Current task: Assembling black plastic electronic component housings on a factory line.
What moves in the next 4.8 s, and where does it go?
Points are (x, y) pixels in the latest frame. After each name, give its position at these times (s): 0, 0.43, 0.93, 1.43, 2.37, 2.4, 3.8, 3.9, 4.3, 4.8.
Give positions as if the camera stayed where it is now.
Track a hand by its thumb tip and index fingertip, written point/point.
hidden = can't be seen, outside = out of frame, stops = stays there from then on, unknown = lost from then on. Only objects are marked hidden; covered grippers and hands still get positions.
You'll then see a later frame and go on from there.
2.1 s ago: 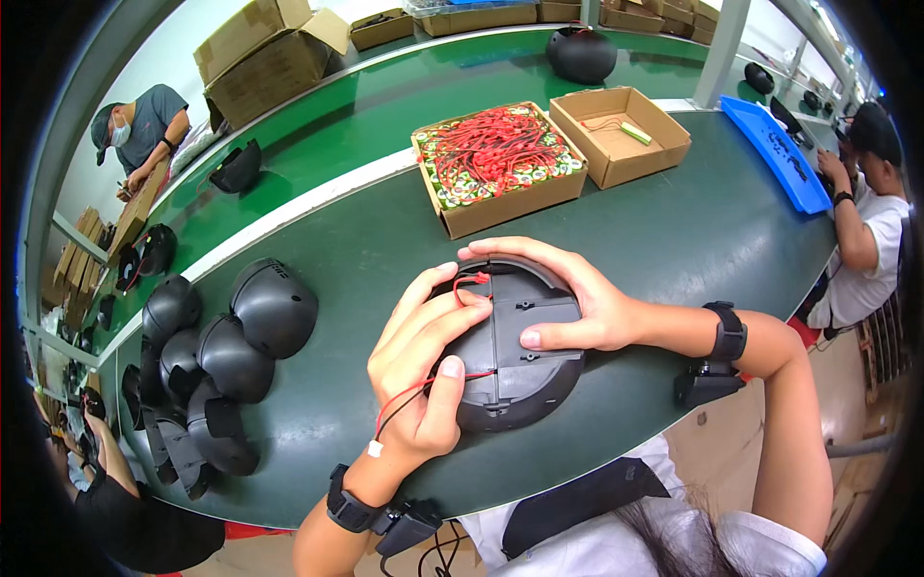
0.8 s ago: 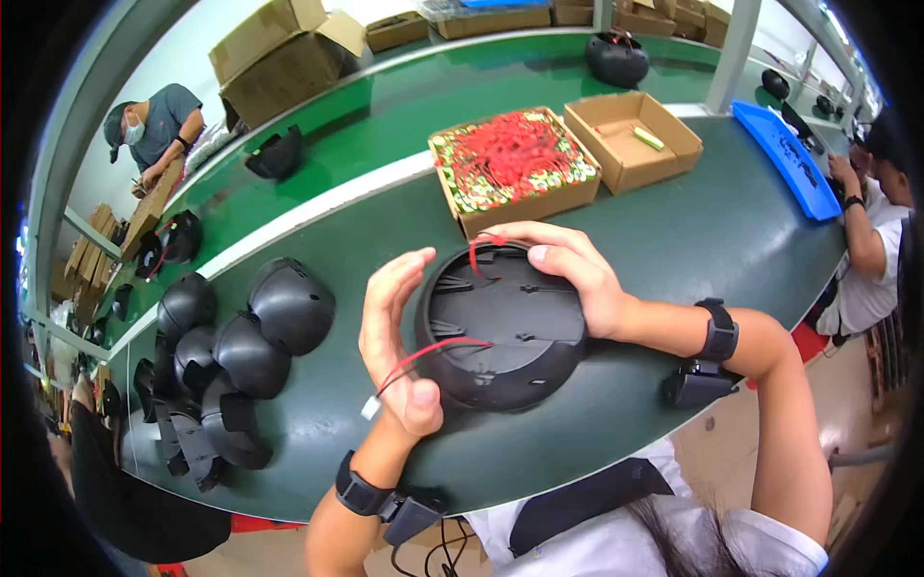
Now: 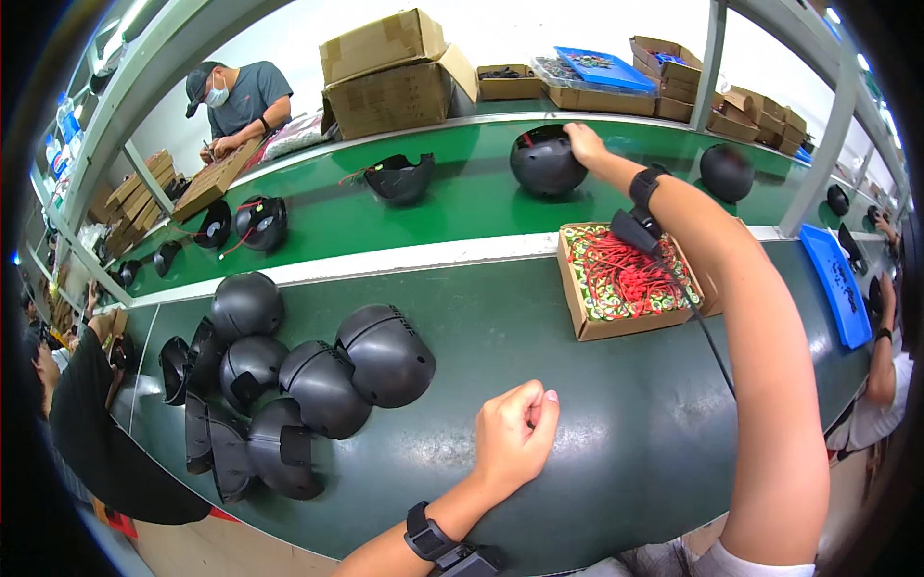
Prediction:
round black housing with wires: (549, 160) (599, 160) stops
black half shell with wires: (399, 179) (399, 179) (425, 216) (570, 446) (599, 455) (596, 454) (614, 525) (621, 527) (639, 500) (622, 490)
left hand: (553, 392)/(531, 420) (560, 390)/(538, 418) (521, 368)/(509, 348) (539, 399)/(538, 376) (544, 425)/(548, 399) (538, 423)/(545, 401) (562, 440)/(576, 397) (559, 432)/(580, 391) (561, 425)/(579, 401) (547, 425)/(567, 409)
right hand: (564, 124)/(564, 126) (521, 82)/(522, 68) (431, 195)/(445, 194) (561, 354)/(570, 362) (609, 356)/(610, 346) (615, 346)/(617, 336) (548, 441)/(558, 425) (562, 451)/(561, 434) (579, 446)/(587, 437) (625, 412)/(631, 401)

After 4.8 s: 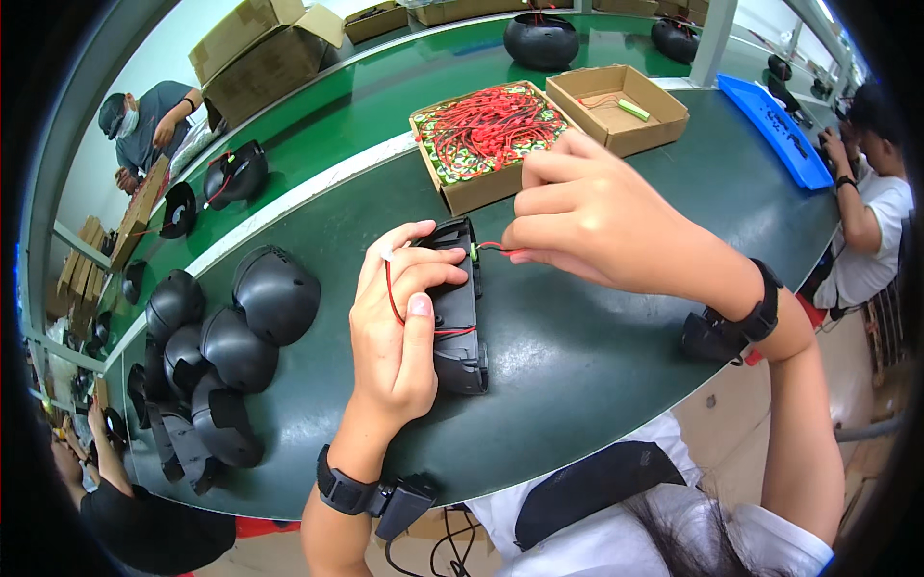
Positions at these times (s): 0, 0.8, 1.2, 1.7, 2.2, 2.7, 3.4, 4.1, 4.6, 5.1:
black half shell with wires: (453, 309) (456, 319) (467, 311) (395, 306) (454, 318) (447, 314) (457, 320) (457, 323) (460, 322) (464, 324)
black half shell cover: (276, 294) (276, 294) (276, 294) (276, 294) (292, 299) (562, 175) (532, 321) (533, 326) stops
left hand: (425, 294)/(456, 275) (436, 300)/(482, 280) (432, 296)/(478, 268) (362, 263)/(411, 249) (448, 300)/(475, 282) (421, 297)/(462, 276) (429, 316)/(469, 288) (432, 323)/(469, 288) (432, 323)/(472, 289) (441, 329)/(480, 289)
right hand: (534, 266)/(537, 251) (484, 256)/(441, 226) (490, 274)/(448, 227) (389, 190)/(346, 121) (256, 312)/(282, 266) (589, 130)/(538, 92) (535, 292)/(479, 223) (524, 268)/(472, 234) (520, 268)/(483, 238) (510, 258)/(469, 240)

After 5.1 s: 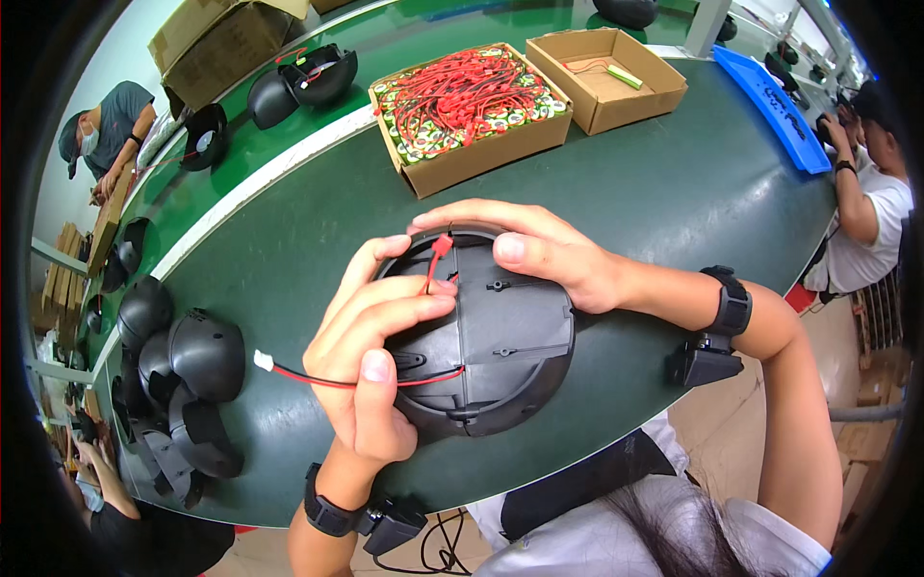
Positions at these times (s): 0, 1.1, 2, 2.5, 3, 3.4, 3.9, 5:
black half shell with wires: (426, 338) (445, 285) (440, 296) outside (472, 4) outside stops
black half shell cover: (515, 332) (534, 328) (513, 328) outside (499, 0) outside stops
black half shell with wires: (323, 75) (323, 75) (323, 75) (323, 75) (323, 75) (352, 22) (300, 217) (444, 317)
left hand: (394, 356)/(443, 295) (538, 417)/(385, 227) (516, 398)/(327, 209) (423, 316)/(413, 336) (418, 308)/(407, 330) (409, 297)/(398, 324) (388, 366)/(275, 302) (413, 345)/(432, 300)
right hand: (479, 255)/(432, 230) (544, 218)/(467, 188) (553, 375)/(399, 216) (455, 14)/outside (499, 5)/outside (415, 51)/(433, 42) (341, 177)/(353, 184) (397, 339)/(327, 242)

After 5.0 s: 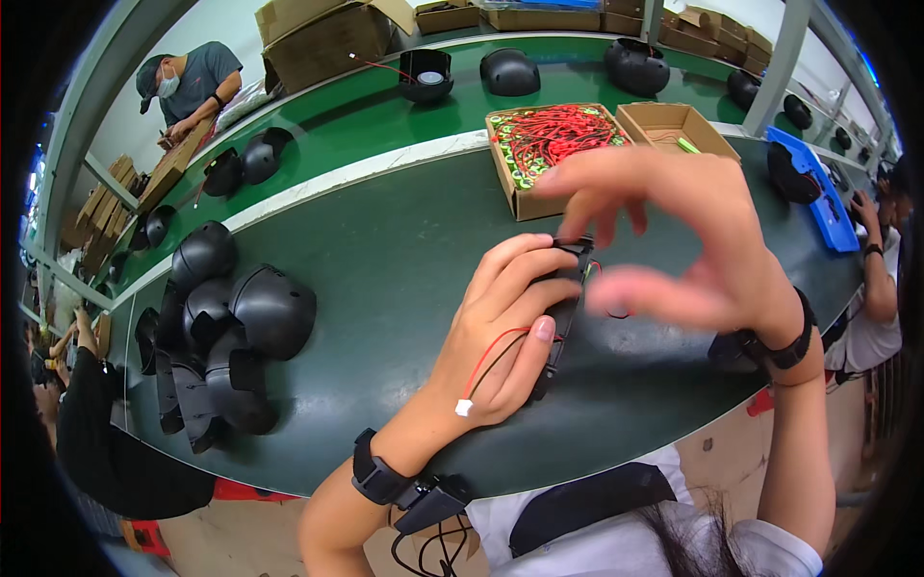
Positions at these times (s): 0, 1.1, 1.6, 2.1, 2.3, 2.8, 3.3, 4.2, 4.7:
black half shell with wires: (556, 314) (543, 316) (552, 313) (553, 306) (540, 297) (524, 277) (522, 287) (509, 320) (503, 318)
black half shell cover: (508, 72) (508, 72) (508, 72) (508, 72) (508, 72) (602, 69) (624, 46) (570, 324) (556, 342)
left hand: (546, 324)/(572, 286) (547, 336)/(575, 307) (536, 323)/(568, 286) (539, 322)/(560, 275) (521, 311)/(540, 265) (498, 291)/(521, 247) (490, 294)/(514, 242) (486, 329)/(516, 281) (495, 348)/(513, 288)
right hand: (586, 291)/(561, 195) (596, 317)/(592, 296) (582, 275)/(549, 229) (581, 274)/(555, 221) (542, 22)/(549, 18) (581, 67)/(592, 64) (661, 88)/(652, 28) (595, 396)/(561, 221) (575, 420)/(554, 232)

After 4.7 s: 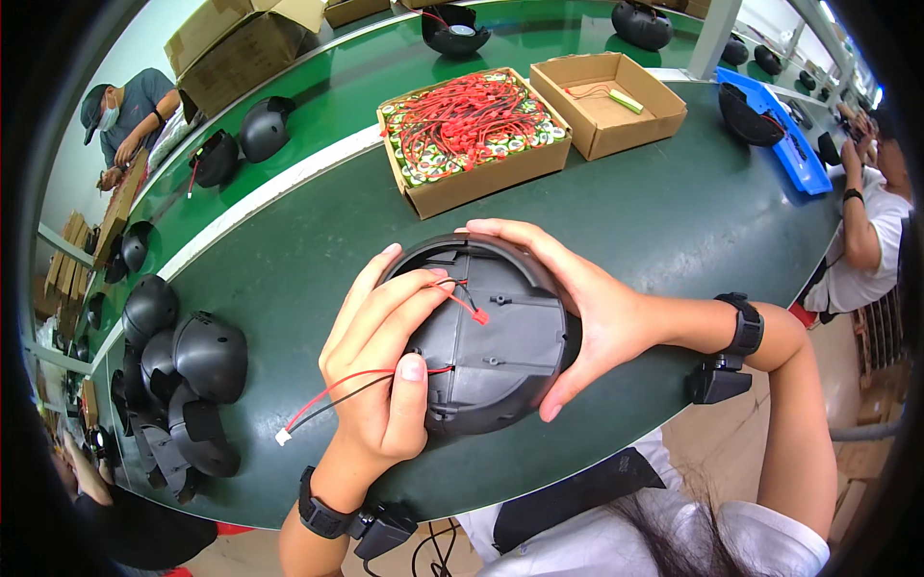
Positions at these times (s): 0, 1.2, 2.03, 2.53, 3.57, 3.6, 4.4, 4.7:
black half shell with wires: (429, 332) (418, 350) (406, 251) (389, 51) (478, 31) stops
black half shell cover: (510, 336) (498, 361) (470, 320) (425, 53) (514, 33) stops
black half shell with wires: (214, 159) (214, 159) (214, 159) (214, 159) (242, 114) (246, 107) (343, 291) (377, 341)
black half shell cover: (266, 128) (266, 128) (266, 128) (266, 128) (266, 128) (266, 128) (389, 86) (313, 115)
left hand: (429, 365)/(442, 291) (406, 380)/(438, 313) (461, 397)/(311, 242) (361, 298)/(374, 309) (345, 272)/(334, 323) (340, 264)/(334, 311) (338, 300)/(326, 243) (328, 309)/(360, 271)
right hand: (544, 418)/(478, 221) (545, 423)/(432, 237) (518, 364)/(459, 159) (386, 57)/(435, 22) (336, 73)/(341, 81) (352, 62)/(356, 67) (345, 96)/(351, 69) (332, 129)/(279, 105)

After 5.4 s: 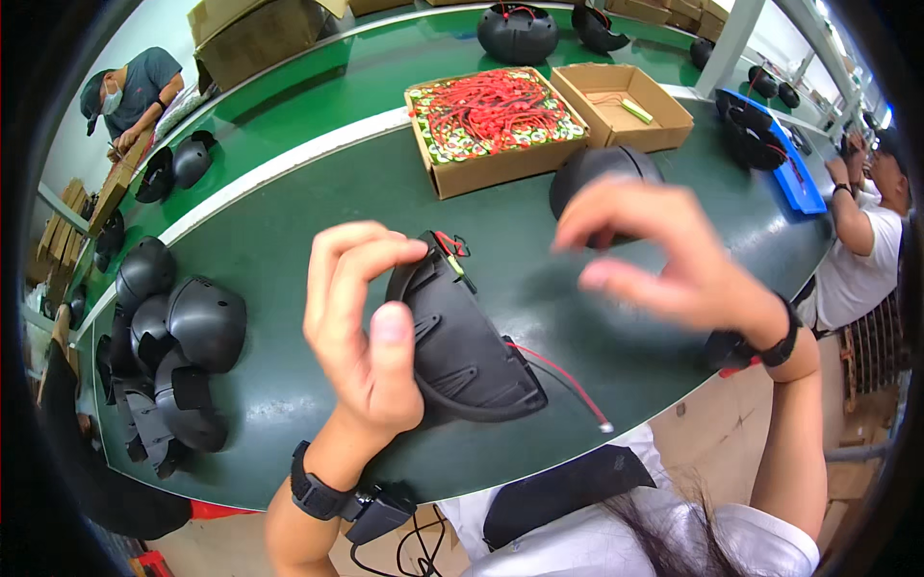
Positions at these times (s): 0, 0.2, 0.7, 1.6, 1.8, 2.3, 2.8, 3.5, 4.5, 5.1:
black half shell with wires: (459, 335) (459, 334) (493, 325) (466, 329) (464, 334) (452, 326) (457, 330) (453, 348) (436, 338) (410, 310)
black half shell cover: (603, 180) (603, 180) (603, 180) (603, 180) (603, 180) (603, 180) (603, 180) (603, 180) (603, 180) (522, 338)
left hand: (401, 305)/(411, 247) (422, 319)/(425, 245) (530, 384)/(518, 314) (472, 335)/(488, 298) (470, 344)/(486, 305) (450, 322)/(475, 279) (474, 338)/(493, 291) (441, 340)/(477, 284) (428, 340)/(467, 288) (386, 301)/(420, 260)
right hand: (590, 287)/(573, 239) (517, 398)/(506, 380) (566, 376)/(564, 367) (524, 275)/(475, 203) (533, 234)/(521, 219) (537, 248)/(528, 213) (562, 296)/(559, 263) (493, 259)/(444, 227) (524, 232)/(513, 150) (571, 352)/(545, 302)

